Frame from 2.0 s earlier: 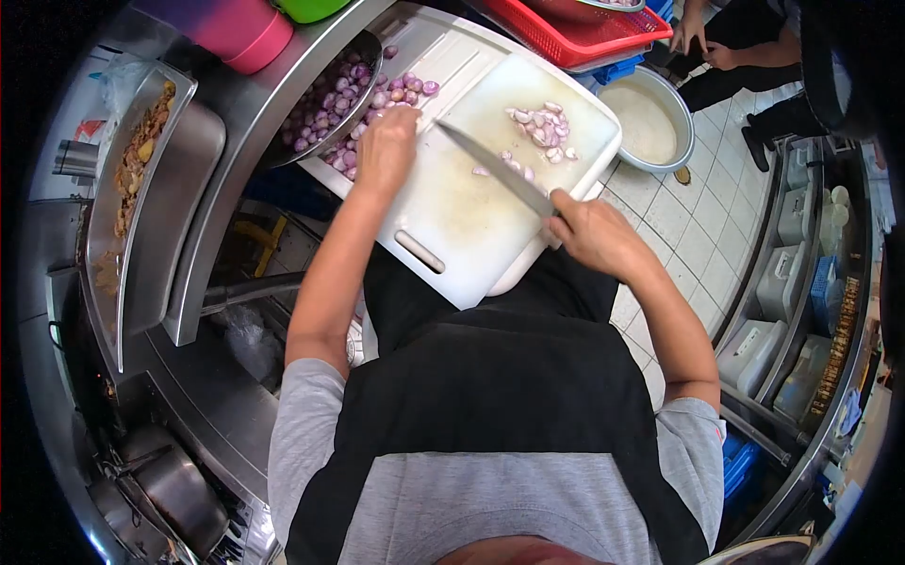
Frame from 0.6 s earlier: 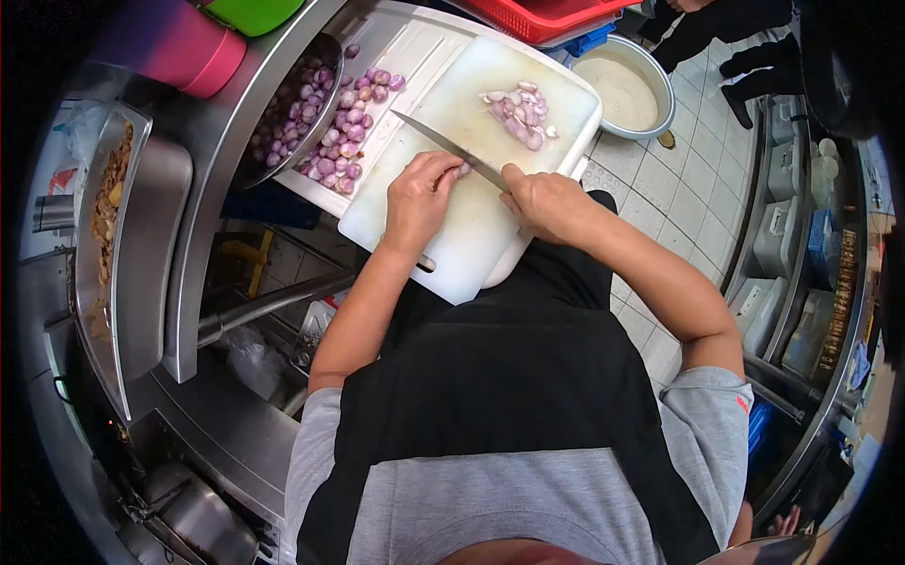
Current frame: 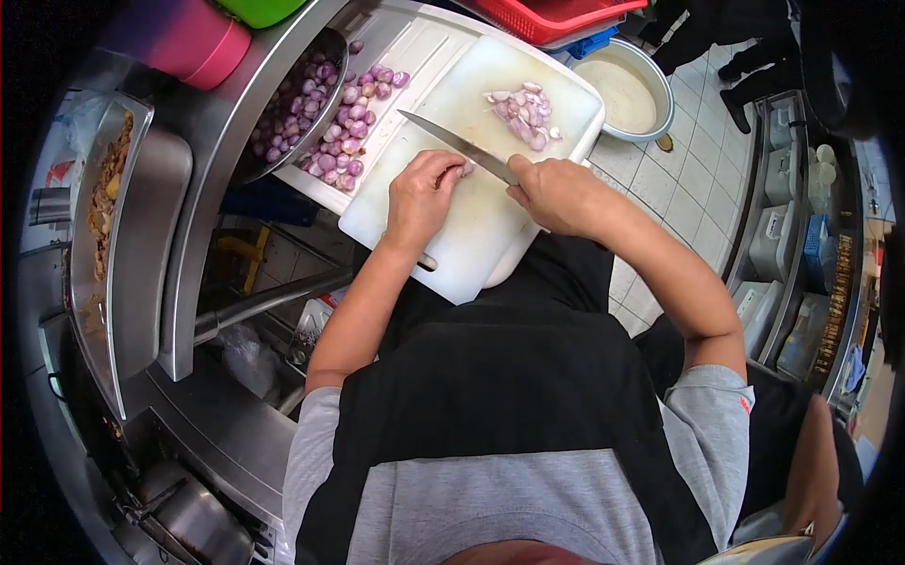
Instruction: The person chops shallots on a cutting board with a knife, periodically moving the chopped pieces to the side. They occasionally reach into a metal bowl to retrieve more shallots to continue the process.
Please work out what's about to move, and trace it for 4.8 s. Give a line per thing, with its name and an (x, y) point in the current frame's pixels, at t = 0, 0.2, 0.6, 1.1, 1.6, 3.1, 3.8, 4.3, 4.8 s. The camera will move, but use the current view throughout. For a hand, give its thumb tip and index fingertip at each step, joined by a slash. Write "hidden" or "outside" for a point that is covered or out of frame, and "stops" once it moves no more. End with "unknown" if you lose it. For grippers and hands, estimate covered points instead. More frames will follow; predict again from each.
kitchen knife: (481, 158) (478, 163) (476, 163) (471, 160) (478, 161) (488, 166) (479, 167) (492, 175) (480, 175)
right hand: (513, 189)/(529, 176) (507, 202)/(523, 188) (504, 202)/(520, 188) (500, 195)/(516, 183) (504, 190)/(518, 179) (515, 201)/(530, 186) (500, 202)/(517, 190) (519, 211)/(537, 199) (501, 216)/(519, 203)

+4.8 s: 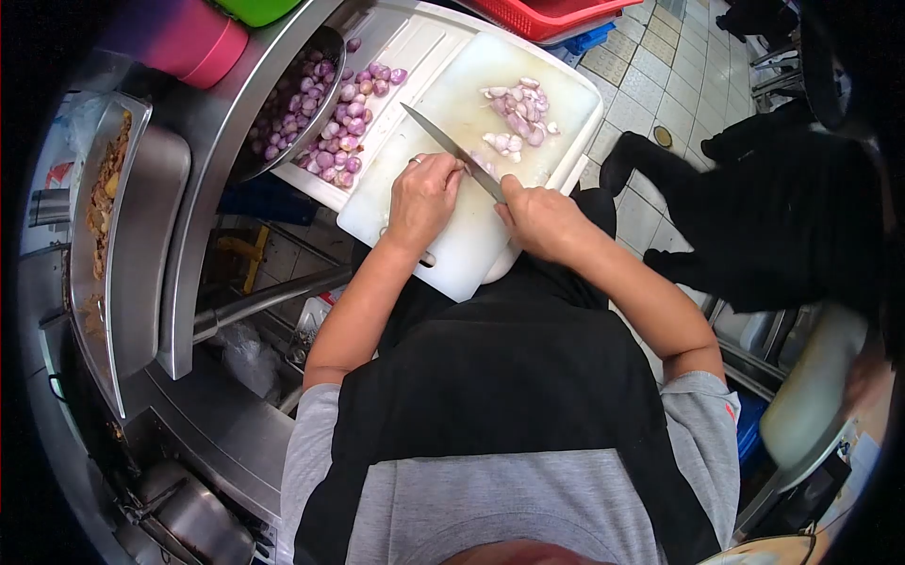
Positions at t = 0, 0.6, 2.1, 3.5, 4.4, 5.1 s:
kitchen knife: (478, 171) (486, 202) (486, 156) (490, 161) (479, 169) (479, 172)
peeled shallot: hidden (367, 80) (467, 164) (467, 166) stops
left hand: (459, 172)/(456, 169) (381, 93)/(387, 84) (464, 167)/(463, 159) (461, 170)/(459, 163) (466, 181)/(464, 174) (464, 181)/(461, 176)
right hand: (499, 211)/(517, 199) (526, 232)/(541, 217) (514, 188)/(529, 174) (513, 192)/(532, 180) (508, 203)/(524, 190) (509, 207)/(524, 194)

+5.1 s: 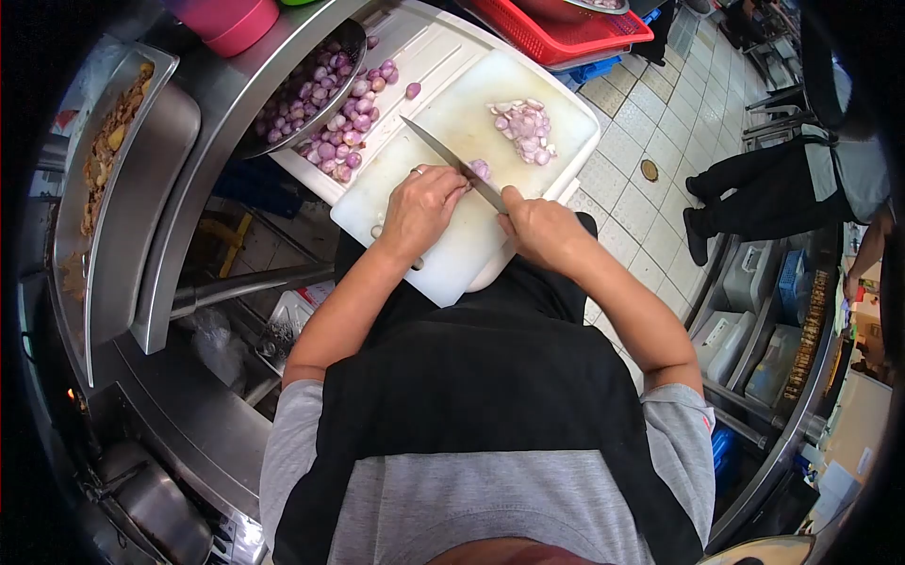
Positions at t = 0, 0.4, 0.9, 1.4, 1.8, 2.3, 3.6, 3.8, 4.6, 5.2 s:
kitchen knife: (478, 182) (496, 167) (494, 179) (491, 179) (491, 181) (494, 182) (488, 207) (490, 212) (539, 221) (504, 201)
peeled shallot: (413, 90) (413, 90) (413, 90) (413, 90) (413, 90) (413, 90) (414, 91) (427, 108) (429, 96) (429, 96)
left hand: (463, 190)/(461, 184) (470, 182)/(474, 173) (465, 186)/(468, 180) (464, 184)/(466, 180) (464, 183)/(463, 180) (463, 183)/(461, 181) (412, 93)/(411, 84) (426, 108)/(430, 99) (462, 151)/(475, 141) (451, 182)/(458, 171)
right hand: (502, 219)/(517, 209) (519, 202)/(529, 192) (521, 216)/(537, 201) (518, 218)/(535, 203) (519, 218)/(536, 203) (522, 215)/(537, 202) (520, 243)/(530, 228) (522, 248)/(533, 234) (563, 264)/(574, 255) (519, 230)/(523, 248)

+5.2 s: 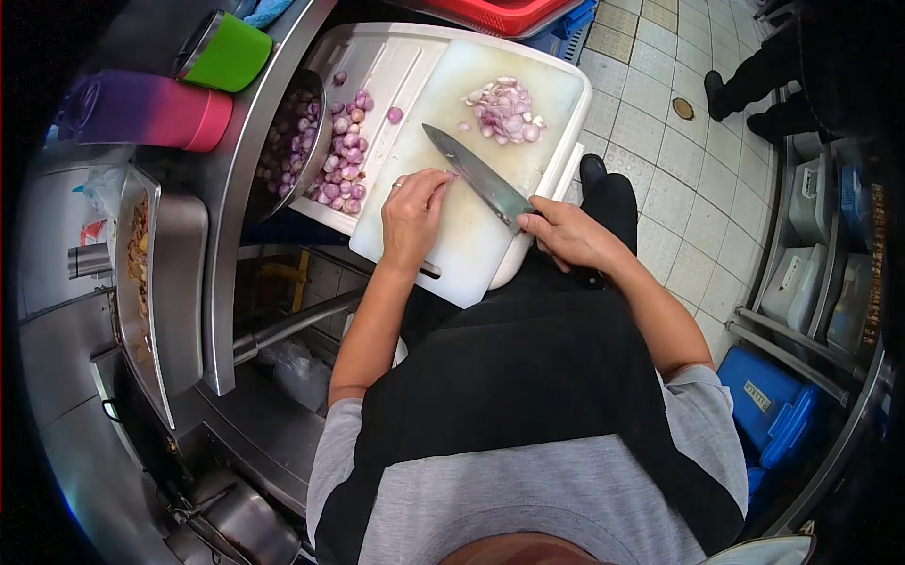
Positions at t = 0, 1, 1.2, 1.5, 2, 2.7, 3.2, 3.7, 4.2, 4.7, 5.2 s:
kitchen knife: (496, 192) (494, 203) (509, 179) (496, 211) (506, 152) (467, 161) (472, 165) stops
peeled shallot: (394, 114) (394, 114) (394, 114) (397, 114) (452, 168) stops
left hand: (442, 188)/(444, 176) (445, 186)/(448, 176) (446, 169)/(447, 157) (391, 115)/(397, 100) (449, 175)/(450, 164) stops
right hand: (519, 218)/(532, 234) (515, 235)/(532, 232) (536, 217)/(553, 217) (530, 242)/(549, 234) (536, 185)/(555, 176) (501, 189)/(515, 176) (513, 193)/(522, 182) (501, 192)/(515, 180) (510, 197)/(520, 184) (495, 196)/(510, 183) (499, 198)/(515, 183)

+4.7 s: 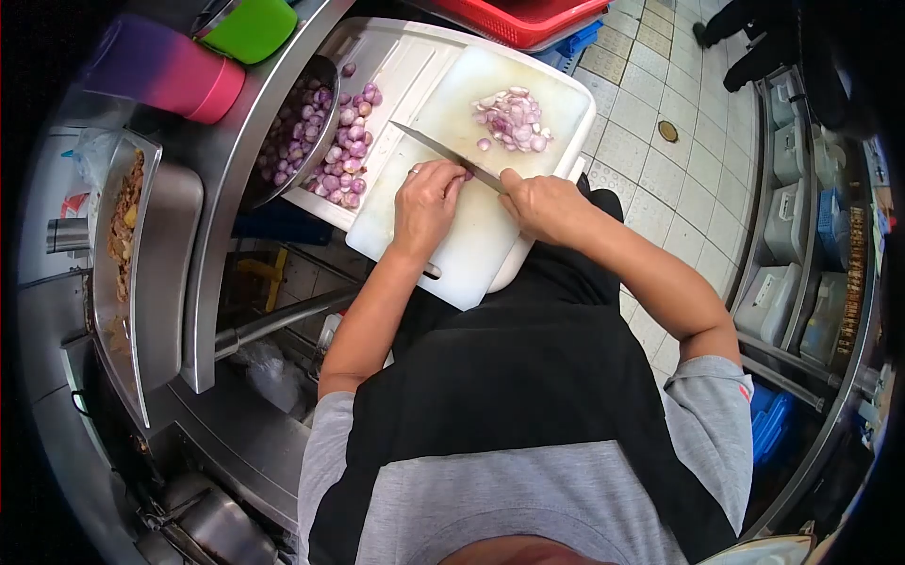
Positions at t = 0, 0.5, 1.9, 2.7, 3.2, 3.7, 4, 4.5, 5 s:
kitchen knife: (474, 168) (481, 173) (480, 179) (473, 179) (481, 182) (473, 157) (478, 203) (508, 142) (473, 176)
peeled shallot: hidden hidden hidden hidden hidden hidden (356, 128) (452, 174) (453, 179)
left hand: (459, 179)/(459, 173) (458, 180)/(458, 172) (458, 186)/(460, 182) (460, 186)/(460, 183) (459, 189)/(459, 184) (426, 174)/(428, 165) (368, 141)/(367, 139) (459, 182)/(448, 173) (452, 187)/(453, 176)
right hand: (503, 200)/(518, 190) (509, 202)/(525, 189) (510, 213)/(526, 202) (499, 212)/(514, 202) (509, 215)/(526, 203) (504, 192)/(521, 183) (516, 230)/(528, 218) (538, 177)/(554, 169) (502, 206)/(519, 193)

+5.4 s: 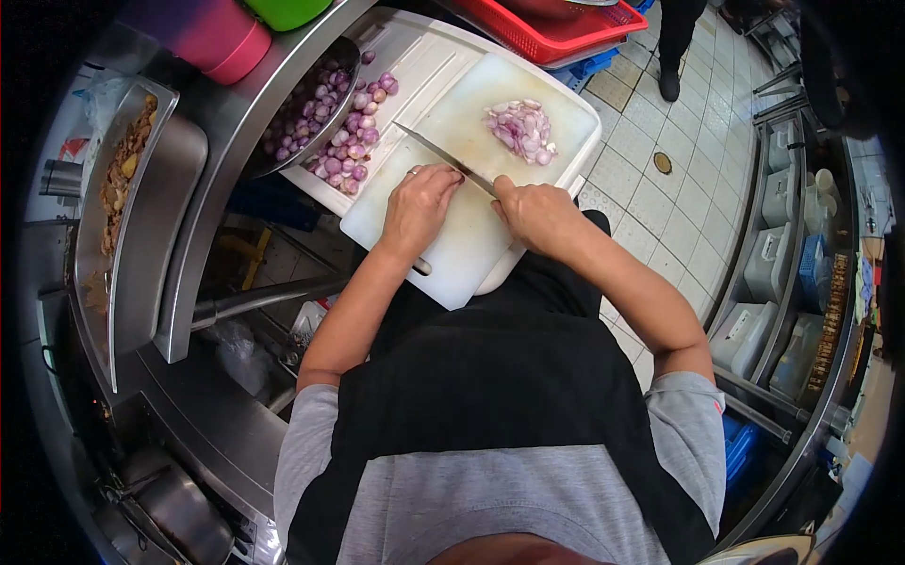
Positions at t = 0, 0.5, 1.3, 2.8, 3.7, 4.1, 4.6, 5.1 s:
kitchen knife: (470, 174) (473, 178) (464, 176) (479, 192) (482, 191) (484, 192) (482, 193) (468, 215)
left hand: (455, 186)/(455, 180) (452, 186)/(454, 179) (450, 186)/(450, 181) (457, 191)/(453, 183) (451, 191)/(453, 190) (449, 192)/(452, 189) (449, 193)/(451, 189) (360, 179)/(364, 161)
right hand: (495, 207)/(512, 197) (498, 211)/(516, 201) (490, 211)/(507, 202) (505, 230)/(523, 221) (509, 227)/(528, 214) (512, 228)/(530, 216) (510, 231)/(527, 221) (503, 245)/(518, 236)

